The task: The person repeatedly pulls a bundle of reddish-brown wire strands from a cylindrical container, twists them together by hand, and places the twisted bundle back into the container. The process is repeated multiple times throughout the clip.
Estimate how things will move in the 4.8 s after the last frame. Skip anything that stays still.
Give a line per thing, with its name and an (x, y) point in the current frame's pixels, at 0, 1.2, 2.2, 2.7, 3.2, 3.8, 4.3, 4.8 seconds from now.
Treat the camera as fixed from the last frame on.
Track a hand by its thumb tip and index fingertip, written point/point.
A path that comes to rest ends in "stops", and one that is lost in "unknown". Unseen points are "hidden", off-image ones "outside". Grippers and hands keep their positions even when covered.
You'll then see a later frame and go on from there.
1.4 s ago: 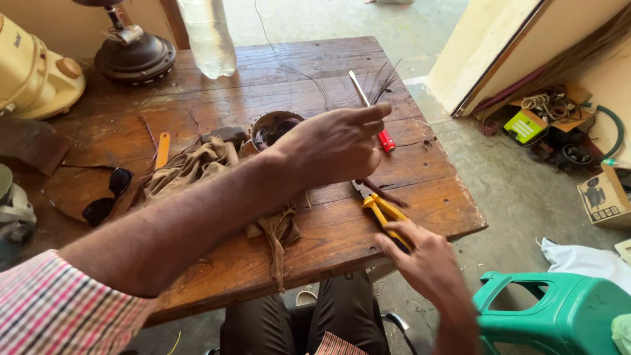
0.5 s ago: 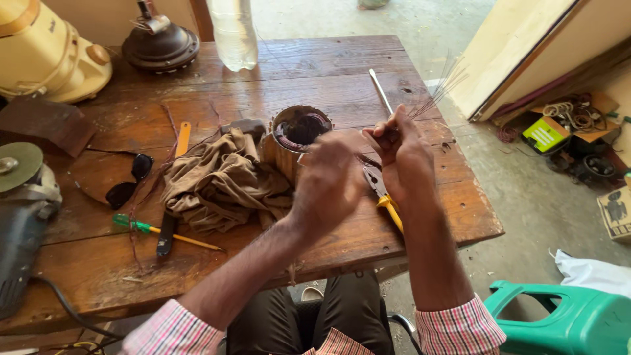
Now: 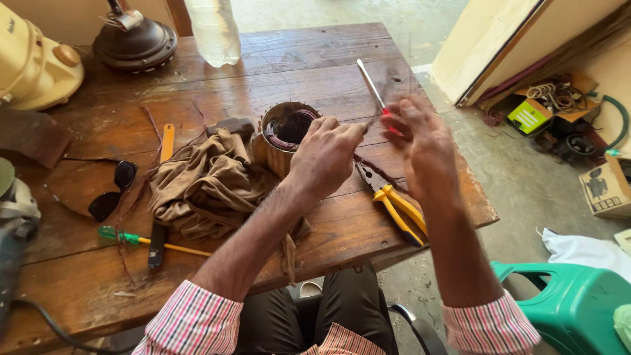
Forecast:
long thin copper wire bundle: (380, 113) (408, 139) (397, 163) (408, 133) (418, 140) (425, 138) stops
left hand: (353, 140)/(363, 128) (348, 138)/(366, 141) stops
right hand: (409, 103)/(402, 95) (387, 140)/(389, 135) (403, 157)/(406, 165) (412, 125)/(420, 125) (435, 152)/(436, 136) (460, 154)/(465, 133) (474, 148)/(477, 133) (458, 155)/(474, 142)

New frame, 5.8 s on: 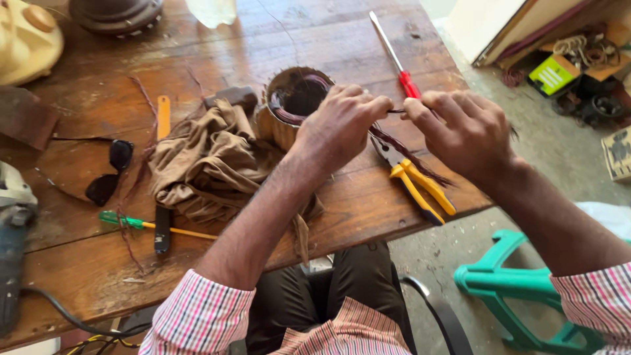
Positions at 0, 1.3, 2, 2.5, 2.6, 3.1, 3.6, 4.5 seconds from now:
long thin copper wire bundle: (434, 114) (440, 81) (424, 78) stops
short thick twisted copper wire bundle: (406, 155) (414, 136) (391, 107) stops
cylindrical motor stator housing: (294, 106) (294, 106) (311, 116) stops
left hand: (366, 111)/(382, 110) (376, 97)/(382, 94) (319, 93)/(304, 82) (329, 102)/(330, 97) (325, 107)/(328, 99) (329, 97)/(329, 95) (347, 70)/(350, 93) (302, 48)/(280, 50)
right hand: (419, 108)/(407, 100) (466, 112)/(477, 84) (417, 191)/(431, 185) (409, 195)/(423, 186) stops

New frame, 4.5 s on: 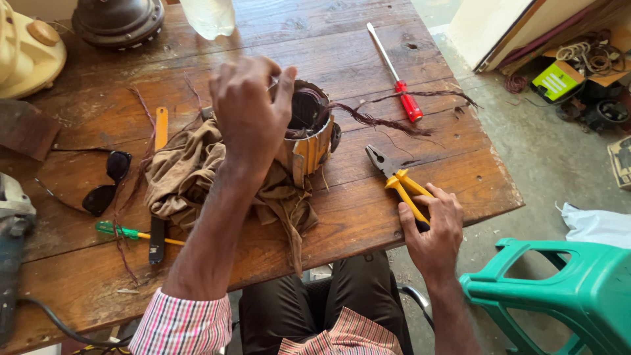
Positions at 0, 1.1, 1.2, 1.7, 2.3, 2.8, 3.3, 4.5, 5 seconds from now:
long thin copper wire bundle: (416, 93) (393, 66) (382, 77) (404, 65) (404, 82) (426, 131) (421, 95) (423, 114) (418, 110)
short thick twisted copper wire bundle: (383, 122) (380, 99) (372, 102) (395, 98) (399, 161) stops
left hand: (294, 63)/(273, 64) (328, 102)/(318, 109) (328, 101)/(317, 102) (354, 65)/(349, 73) (339, 55)/(348, 46) (387, 123)/(393, 117) (370, 108)/(387, 85) (363, 117)/(383, 122) (373, 117)/(385, 120)
right hand: (404, 206)/(419, 199) (404, 205)/(419, 198) (404, 205)/(418, 198) (404, 205)/(419, 198) (403, 203)/(418, 197) (374, 125)/(387, 118) (420, 72)/(424, 79) (432, 122)/(420, 105) (436, 112)/(424, 98)

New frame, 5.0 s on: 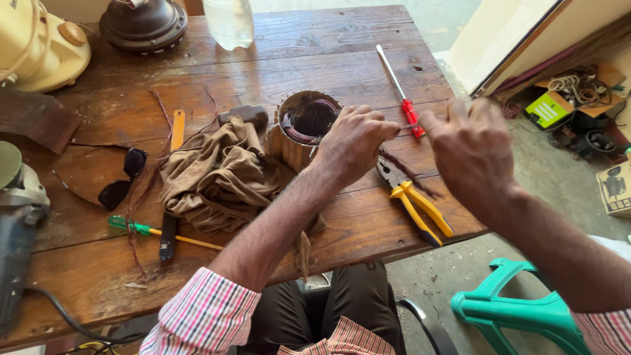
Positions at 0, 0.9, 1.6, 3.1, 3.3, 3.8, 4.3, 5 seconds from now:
long thin copper wire bundle: (424, 126) (451, 132) (438, 160) (464, 141) (456, 121) (440, 116) stops
short thick twisted copper wire bundle: (406, 173) (406, 173) (406, 173) (406, 173) (428, 151) (399, 126) stops
cylindrical motor stator housing: (304, 128) (304, 128) (304, 128) (304, 128) (304, 128) (315, 138) (314, 134) (313, 133)
left hand: (381, 131)/(393, 134) (380, 129)/(401, 131) (375, 136)/(391, 135) (386, 130)/(394, 133) (387, 125)/(391, 123) (334, 134)/(331, 125) (333, 127)/(331, 129) (336, 119)/(330, 118)
right hand: (441, 129)/(431, 116) (455, 143)/(464, 141) (449, 160)/(448, 162) (506, 163)/(510, 158) (527, 153)/(537, 136) (417, 208)/(425, 200) (377, 197)/(385, 184) (383, 195)/(390, 184)

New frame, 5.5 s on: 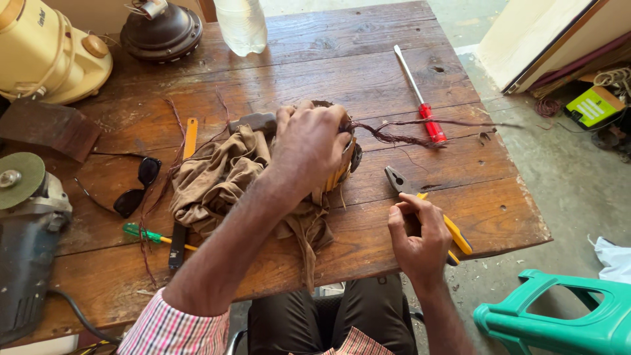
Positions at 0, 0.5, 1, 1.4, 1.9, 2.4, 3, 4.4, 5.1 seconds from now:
long thin copper wire bundle: (442, 121) (469, 139) (416, 141) (404, 151) (417, 162) (464, 142) (455, 140) (476, 121) (470, 130)
short thick twisted copper wire bundle: (399, 138) (429, 153) (426, 176) (426, 176) (426, 176) (426, 176) (426, 180) (448, 176) (438, 187)
left hand: (347, 136)/(340, 130) (359, 136)/(364, 128) (357, 118)/(354, 124) (415, 177)/(420, 161) (416, 271)/(418, 234) (414, 143)/(426, 108) (397, 146)/(413, 137) (393, 128)/(406, 124) (402, 137)/(413, 134)
right hand: (396, 208)/(403, 195) (398, 207)/(407, 193) (397, 207)/(407, 192) (398, 214)/(415, 197) (408, 211)/(423, 185) (455, 165)/(464, 153) (498, 125)/(484, 131) (546, 149)/(506, 147) (503, 144)/(502, 132)

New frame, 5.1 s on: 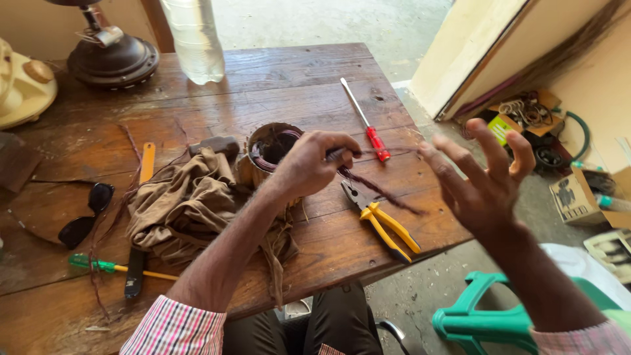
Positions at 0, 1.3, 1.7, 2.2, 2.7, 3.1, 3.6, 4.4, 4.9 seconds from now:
long thin copper wire bundle: (406, 149) (403, 166) (401, 175) (404, 174) (406, 173) (408, 177) (408, 173) stops
right hand: (430, 157)/(429, 148) (447, 190)/(449, 169) (440, 195)/(437, 187) (462, 194)/(461, 178) (461, 204)/(456, 197) (465, 198)/(468, 185) (479, 191)/(461, 191) (463, 200)/(458, 187) (468, 199)/(473, 178)

